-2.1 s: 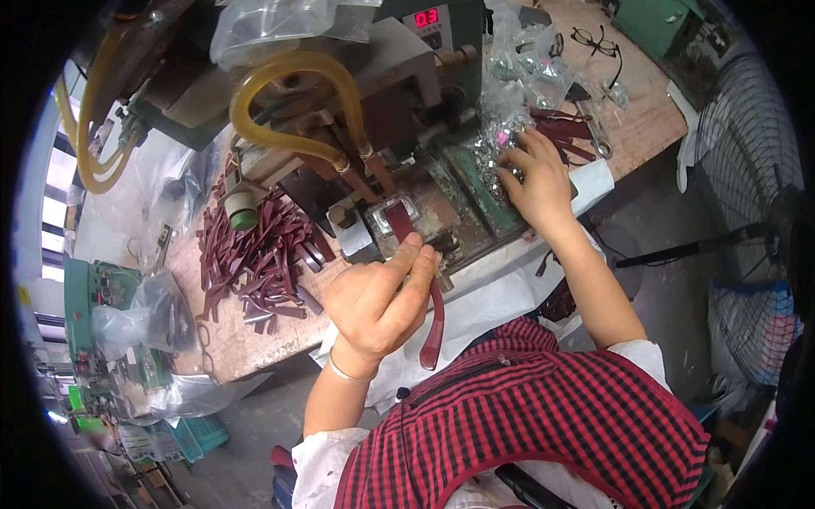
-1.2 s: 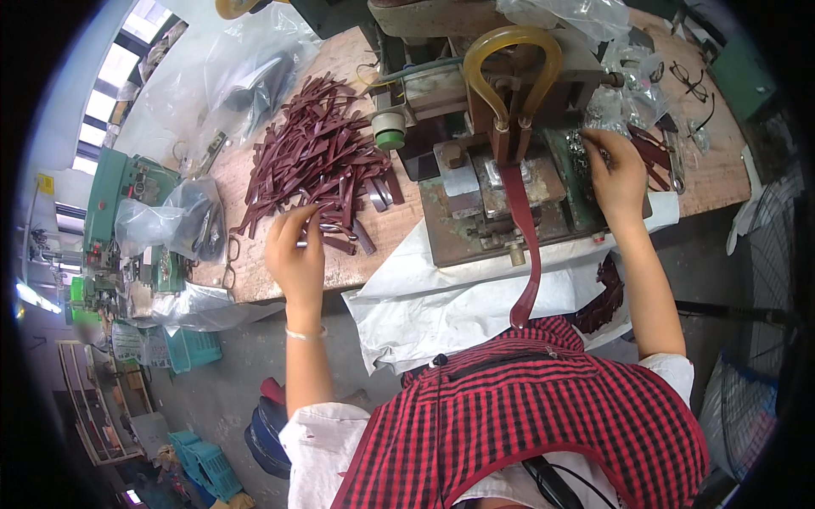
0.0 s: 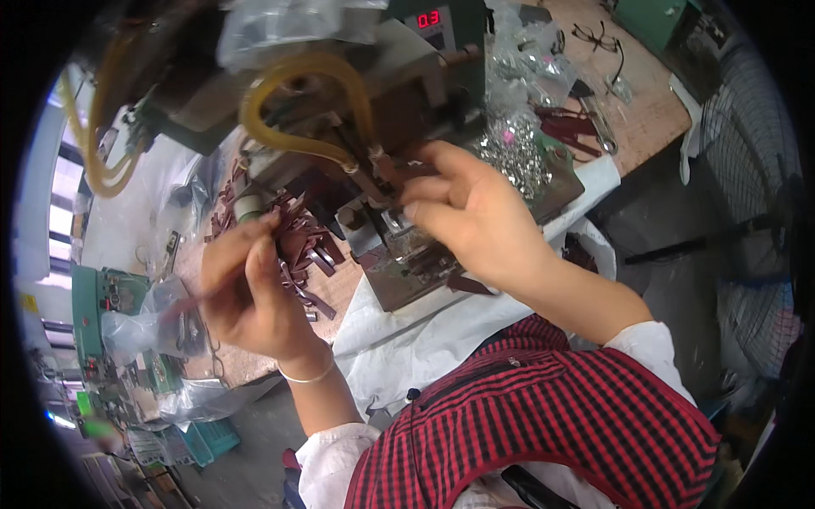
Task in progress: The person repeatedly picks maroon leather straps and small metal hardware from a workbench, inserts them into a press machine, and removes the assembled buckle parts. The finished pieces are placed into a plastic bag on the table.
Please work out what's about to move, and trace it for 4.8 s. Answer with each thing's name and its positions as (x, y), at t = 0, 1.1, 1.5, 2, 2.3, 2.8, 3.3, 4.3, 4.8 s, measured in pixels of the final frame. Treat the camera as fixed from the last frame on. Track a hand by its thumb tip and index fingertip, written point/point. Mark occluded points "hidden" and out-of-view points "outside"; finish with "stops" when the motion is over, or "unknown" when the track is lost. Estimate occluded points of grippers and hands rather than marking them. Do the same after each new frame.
maroon strap: (229, 274) (438, 272) (438, 272) (438, 272) (438, 272) (438, 272) hidden hidden hidden
maroon strap: hidden hidden hidden (292, 245) (250, 266) (442, 280) (436, 271) (451, 262) (443, 259)
maroon strap: hidden hidden hidden hidden hidden hidden hidden (274, 246) (261, 265)
left hand: (269, 239)/(261, 229) (329, 321)/(330, 318) (286, 310)/(286, 293) (276, 247)/(281, 238) (262, 253)/(275, 244) (453, 262)/(447, 262) (423, 284)/(428, 276) (288, 249)/(284, 248) (272, 265)/(277, 253)
right hand: (410, 206)/(395, 158) (549, 147)/(547, 140) (502, 154)/(501, 145) (424, 183)/(423, 160) (417, 189)/(419, 154) (497, 165)/(497, 145) (489, 153)/(488, 142) (479, 174)/(471, 158) (403, 197)/(407, 153)

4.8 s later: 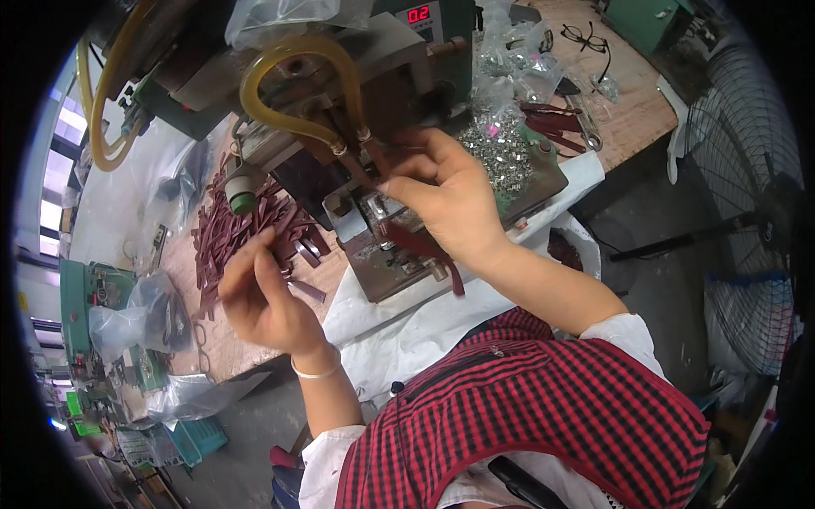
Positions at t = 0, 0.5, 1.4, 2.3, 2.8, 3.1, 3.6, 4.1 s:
maroon strap: (427, 249) (498, 284) stops
maroon strap: (248, 258) (428, 266) (428, 252) (422, 243) (526, 268) hidden hidden hidden
maroon strap: hidden hidden hidden (240, 282) (422, 268) (436, 256) (423, 259) (423, 259)
left hand: (260, 254)/(265, 244) (435, 246)/(430, 247) (256, 295)/(249, 295) (256, 270)/(258, 262) (435, 248)/(430, 247) (443, 248)/(435, 247) (291, 296)/(296, 277) (278, 250)/(267, 233)
right hand: (388, 188)/(393, 146) (491, 162)/(494, 150) (481, 144)/(479, 134) (394, 183)/(395, 148) (483, 164)/(486, 144) (498, 155)/(502, 147) (501, 130)/(498, 127) (500, 175)/(496, 162)

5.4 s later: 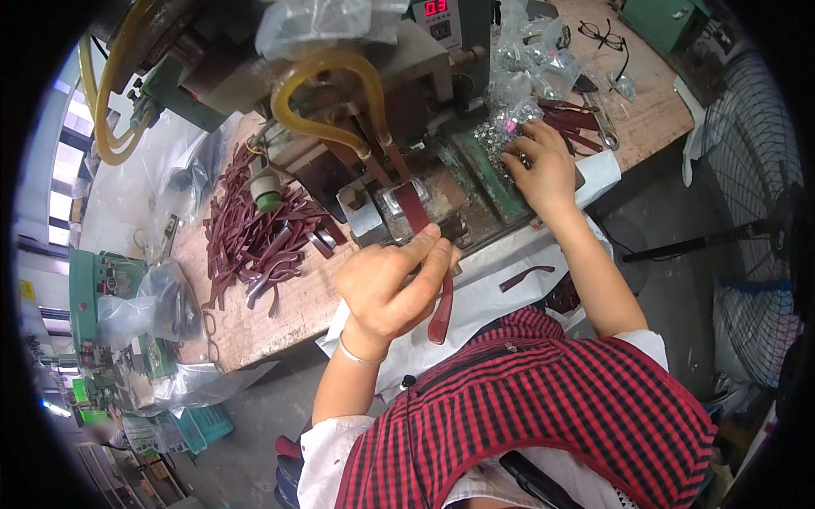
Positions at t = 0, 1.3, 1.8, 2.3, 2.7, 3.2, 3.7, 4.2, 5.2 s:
maroon strap: (437, 261) (493, 299) (493, 299) (493, 299) (493, 299) (493, 299) (493, 299) (493, 299) hidden
maroon strap: hidden (278, 247) (294, 270) (439, 259) (457, 243) (445, 250) (445, 250) (432, 247) hidden
maroon strap: hidden hidden hidden hidden hidden hidden (278, 238) (302, 278) (433, 252)
left hand: (450, 251)/(448, 247) (283, 243)/(281, 235) (303, 264)/(297, 246) (448, 241)/(445, 239) (443, 277)/(438, 261) (278, 274)/(279, 260) (279, 225)/(274, 224) (326, 280)/(310, 271) (387, 312)/(383, 303)
right hand: (508, 157)/(511, 146) (439, 169)/(436, 152) (400, 179)/(405, 139) (510, 158)/(515, 144) (502, 142)/(502, 128) (486, 138)/(487, 128) (437, 163)/(432, 145) (401, 181)/(406, 138) (564, 132)/(554, 131)

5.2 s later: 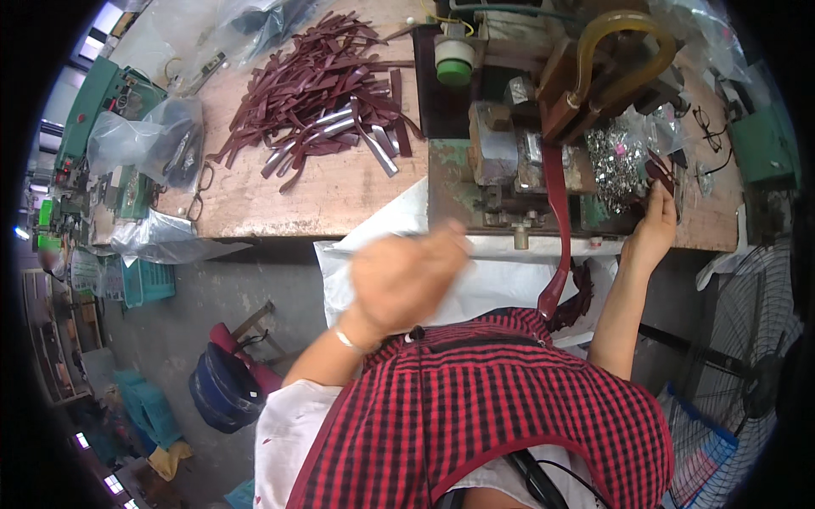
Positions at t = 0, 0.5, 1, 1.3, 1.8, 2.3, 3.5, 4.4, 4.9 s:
maroon strap: (562, 229) (562, 229) (562, 229) (570, 215) (611, 284) hidden hidden hidden hidden
maroon strap: hidden hidden (346, 132) (359, 115) (505, 214) (524, 224) (526, 221) (526, 221) hidden
maroon strap: hidden hidden hidden hidden hidden hidden (345, 128) (519, 230) (527, 222)
left hand: (451, 254)/(459, 243) (373, 147)/(353, 156) (362, 134)/(364, 151) (358, 105)/(372, 96) (547, 223)/(534, 213) (551, 215)/(558, 213) (361, 121)/(362, 105) (552, 227)/(564, 224) (465, 225)/(471, 224)
right hand: (657, 186)/(649, 179) (630, 182)/(632, 168) (567, 141)/(569, 119) (564, 137)/(563, 100) (572, 160)/(563, 123) (588, 146)/(594, 139) (580, 150)/(584, 131) (607, 178)/(618, 167) (607, 166)/(615, 160)

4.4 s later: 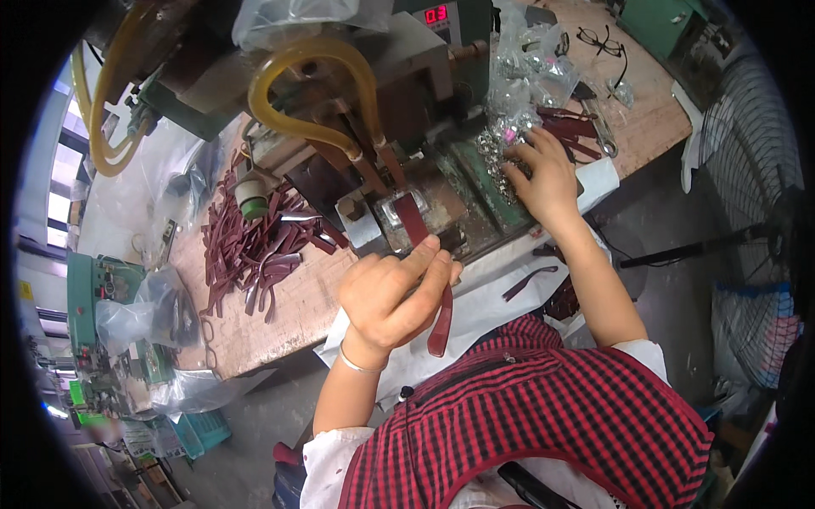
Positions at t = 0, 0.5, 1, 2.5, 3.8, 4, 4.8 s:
maroon strap: hidden hidden hidden hidden hidden (313, 248) (431, 275)
left hand: (448, 261)/(447, 258) (378, 299)/(378, 298) (318, 234)/(314, 219) (439, 257)/(439, 255) (323, 259)/(303, 264) (320, 264)/(310, 267) (438, 248)/(439, 247)
right hand: (512, 168)/(516, 152) (505, 158)/(509, 149) (513, 156)/(510, 148) (500, 160)/(503, 151) (477, 184)/(469, 171) (415, 189)/(421, 146) (512, 167)/(518, 159)

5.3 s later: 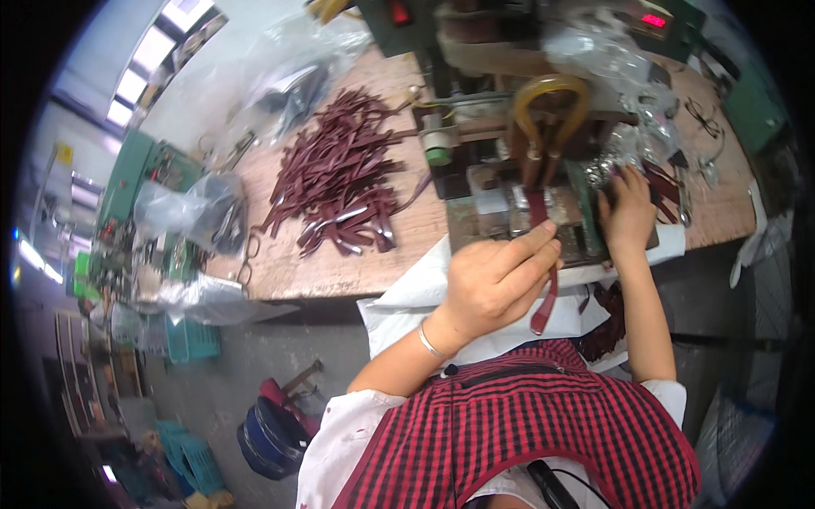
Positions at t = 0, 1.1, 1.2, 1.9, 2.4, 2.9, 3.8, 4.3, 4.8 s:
maroon strap: (549, 258) (593, 309) stops
maroon strap: hidden (361, 188) (372, 189) (503, 219) (542, 260) stops
maroon strap: hidden hidden hidden hidden hidden hidden (364, 184) (489, 244) (539, 264)
left hand: (547, 264)/(556, 251) (364, 195)/(357, 174) (368, 191)/(367, 180) (513, 229)/(510, 229) (557, 259)/(555, 254) (338, 248)/(338, 236) (379, 177)/(377, 174) (501, 251)/(494, 238) (552, 253)/(555, 250)
right hand: (604, 193)/(613, 180) (623, 181)/(626, 172) (602, 172)/(602, 161) (573, 203)/(579, 166) (609, 182)/(614, 180) (639, 189)/(634, 187) (552, 180)/(549, 170) (546, 196)/(555, 153) (597, 202)/(602, 188)

